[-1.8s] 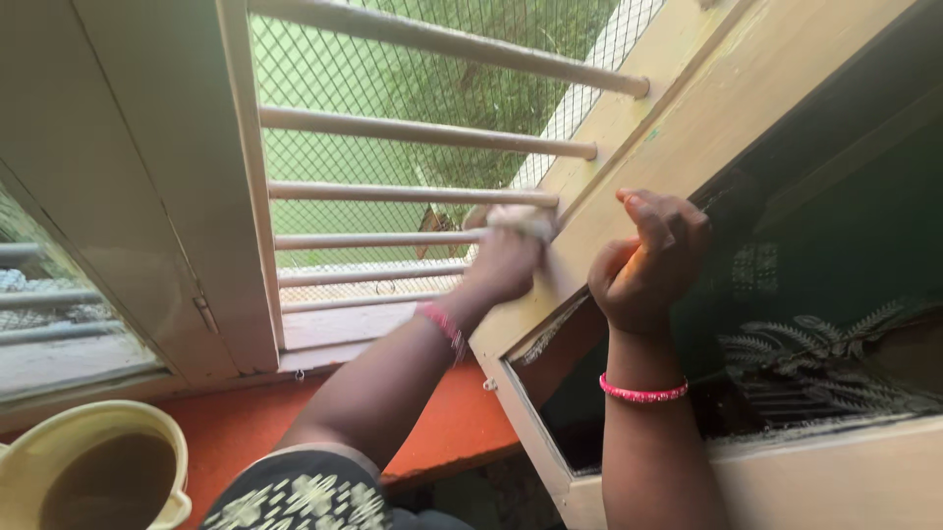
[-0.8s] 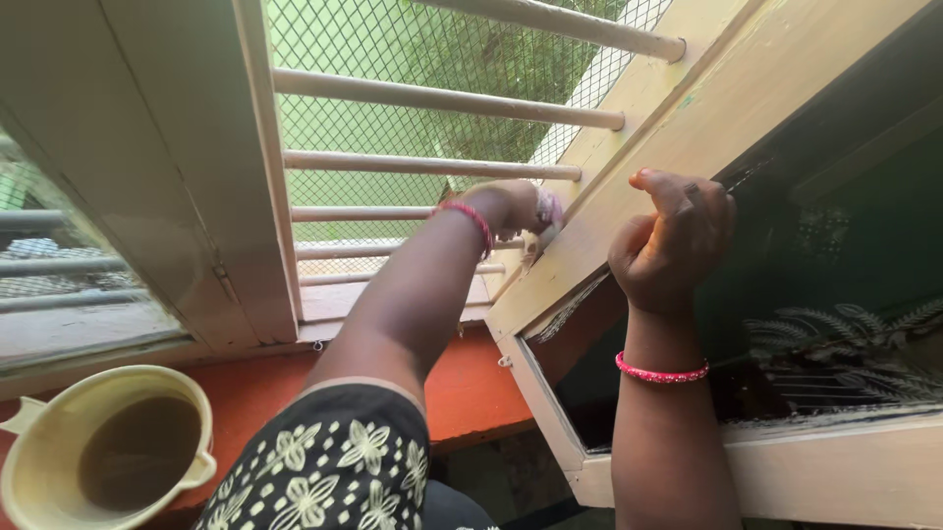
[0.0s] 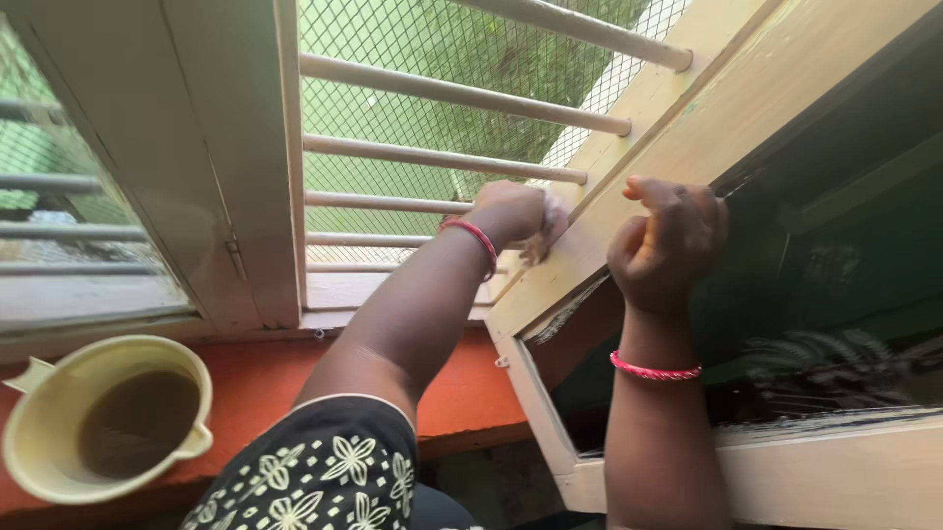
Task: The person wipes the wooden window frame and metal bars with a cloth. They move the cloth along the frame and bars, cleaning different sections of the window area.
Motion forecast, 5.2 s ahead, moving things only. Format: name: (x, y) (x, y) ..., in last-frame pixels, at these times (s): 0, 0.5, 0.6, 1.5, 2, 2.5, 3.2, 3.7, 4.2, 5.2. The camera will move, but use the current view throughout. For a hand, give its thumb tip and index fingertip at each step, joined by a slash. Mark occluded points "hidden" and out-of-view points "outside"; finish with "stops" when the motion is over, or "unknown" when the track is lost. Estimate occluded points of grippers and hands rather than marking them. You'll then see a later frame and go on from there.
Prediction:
small whitish cleaning cloth: (547, 218) (422, 198) (419, 187) (301, 148) (313, 108) (311, 145) (336, 144) (412, 172) (406, 165) (467, 272)
left hand: (538, 225)/(532, 224) (421, 219)/(403, 196) (434, 222)/(418, 199) (255, 138)/(238, 75) (257, 142)/(243, 79) (254, 146)/(242, 79) (251, 134)/(239, 68) (256, 132)/(257, 72) (365, 206)/(376, 167) (485, 219)/(475, 224)
right hand: (659, 204)/(638, 181) (610, 198)/(588, 178) (546, 219)/(534, 183) (285, 215)/(287, 167) (278, 172)/(278, 130) (281, 181)/(281, 152) (297, 191)/(304, 172) (388, 154)/(408, 172) (400, 200)/(399, 172) (486, 260)/(488, 247)

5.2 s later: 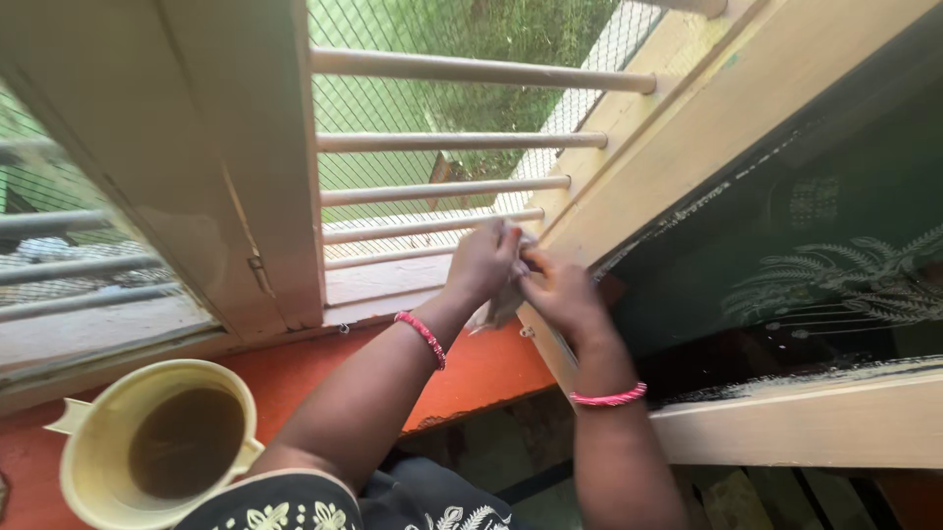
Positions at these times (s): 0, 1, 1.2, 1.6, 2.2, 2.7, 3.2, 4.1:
small whitish cleaning cloth: (508, 280) (567, 189) (522, 213) (509, 206) (570, 166) (564, 192) (549, 216) (431, 248)
left hand: (520, 224)/(509, 228) (590, 196)/(586, 175) (555, 223)/(539, 209) (548, 217)/(549, 175) (578, 197)/(592, 181) (568, 213)/(574, 216) (585, 250)/(569, 212) (399, 282)/(397, 264)
right hand: (527, 266)/(526, 250) (669, 215)/(643, 205) (664, 214)/(641, 204) (656, 213)/(633, 206) (651, 214)/(629, 208) (646, 215)/(623, 211) (644, 218)/(624, 215) (465, 225)/(465, 217)

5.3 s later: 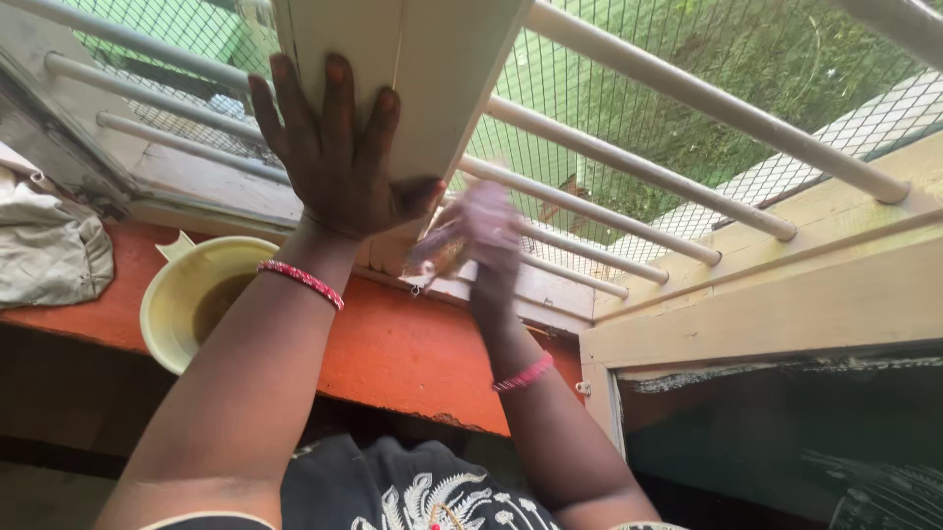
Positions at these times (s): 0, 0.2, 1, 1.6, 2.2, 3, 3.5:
small whitish cleaning cloth: (464, 228) (458, 201) (593, 241) (627, 248) (545, 317) (564, 307) (449, 332)
left hand: (436, 174)/(388, 83) (435, 176)/(390, 81) (446, 174)/(417, 108) (492, 223)/(506, 191) (490, 222)/(506, 188) (490, 224)/(506, 190) (484, 229)/(504, 195)
right hand: (463, 230)/(471, 203) (463, 223)/(466, 192) (583, 252)/(592, 227) (621, 256)/(651, 256) (548, 312)/(567, 297) (551, 323)/(556, 308) (448, 372)/(440, 335)

